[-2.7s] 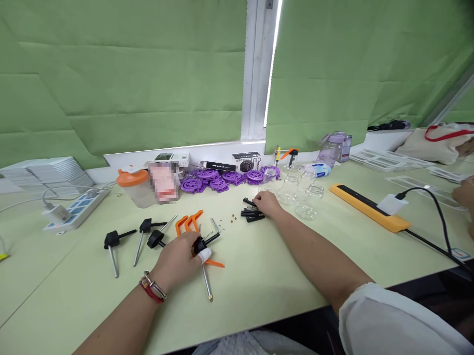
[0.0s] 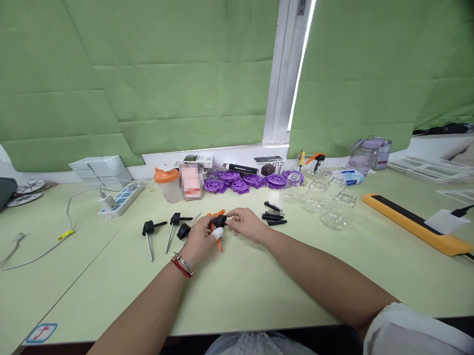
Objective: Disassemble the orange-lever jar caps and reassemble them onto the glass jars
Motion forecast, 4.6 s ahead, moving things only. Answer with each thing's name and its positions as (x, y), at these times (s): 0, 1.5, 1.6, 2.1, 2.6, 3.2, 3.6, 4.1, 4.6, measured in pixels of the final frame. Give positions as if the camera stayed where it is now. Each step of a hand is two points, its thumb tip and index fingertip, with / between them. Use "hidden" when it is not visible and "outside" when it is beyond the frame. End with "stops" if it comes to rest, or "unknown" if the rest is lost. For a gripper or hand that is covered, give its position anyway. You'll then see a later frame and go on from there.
black pump head with metal tube: (219, 222) (191, 199) (167, 202) (166, 222) (163, 225) stops
orange lever: (220, 244) (205, 270) (208, 255) (207, 234) (205, 238) stops
left hand: (221, 228)/(221, 222) (185, 212)/(185, 199) (166, 213)/(163, 202) (164, 232)/(163, 226) (192, 221)/(197, 211) (213, 318)/(231, 271) unknown
right hand: (226, 220)/(225, 217) (207, 290)/(205, 283) (208, 271)/(205, 268) (207, 249)/(204, 232) (258, 252)/(247, 234) (286, 262)/(272, 246) (285, 282)/(267, 242) (285, 283)/(266, 245) (285, 283)/(265, 246)

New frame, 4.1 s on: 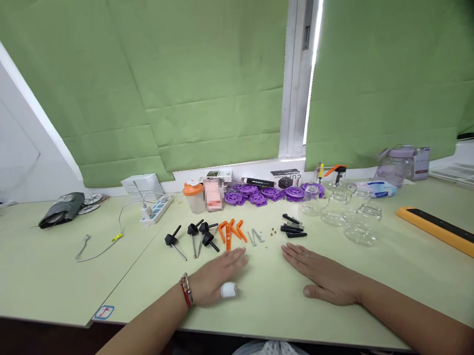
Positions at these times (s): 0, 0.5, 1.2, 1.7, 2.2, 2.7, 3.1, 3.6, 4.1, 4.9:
black pump head with metal tube: (208, 239) (208, 236) (218, 224) (239, 219) (238, 218) (246, 236) (247, 245) stops
left hand: (235, 291)/(247, 258) (206, 239)/(212, 229) (219, 229)/(222, 216) (243, 226)/(242, 214) (240, 228)/(240, 206) (249, 235)/(252, 231) (251, 248)/(254, 242) stops
right hand: (306, 293)/(285, 254) (306, 293)/(284, 255) (290, 256)/(279, 243) (270, 231)/(270, 236) (267, 244)/(265, 249) (270, 234)/(271, 234) (275, 236)/(277, 235) (276, 238)/(279, 237) (276, 238)/(279, 240) (276, 233)/(280, 244)

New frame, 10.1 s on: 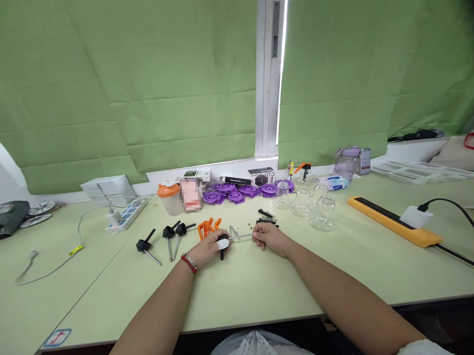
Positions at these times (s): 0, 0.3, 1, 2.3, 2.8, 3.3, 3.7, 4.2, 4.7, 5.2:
black pump head with metal tube: (224, 240) (224, 240) (224, 240) (234, 210) (229, 208) stops
black pump head with metal tube: (181, 230) (181, 230) (181, 230) hidden (183, 228) (181, 215) (202, 224) (222, 236) (229, 241) (227, 242)
left hand: (230, 243)/(231, 241) (230, 242)/(231, 241) (231, 242)/(232, 241) (195, 223)/(194, 219) (189, 231)/(184, 225) (184, 215)/(179, 209) (208, 223)/(200, 217) (230, 244)/(228, 232) (223, 251)/(227, 236) (235, 241)/(237, 239)
right hand: (251, 234)/(256, 237) (251, 235)/(255, 237) (251, 237)/(254, 238) (256, 206)/(255, 208) (253, 211)/(253, 212) (251, 226)/(251, 230) (247, 234)/(248, 239) (249, 241)/(252, 245) (255, 236)/(259, 238) (251, 234)/(254, 238)

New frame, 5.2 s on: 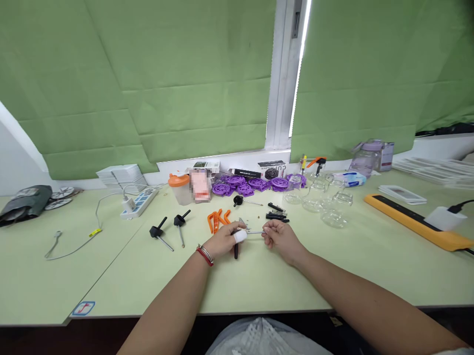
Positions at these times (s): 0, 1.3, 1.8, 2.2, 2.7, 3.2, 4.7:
left hand: (246, 232)/(247, 231) (242, 231)/(239, 238) stops

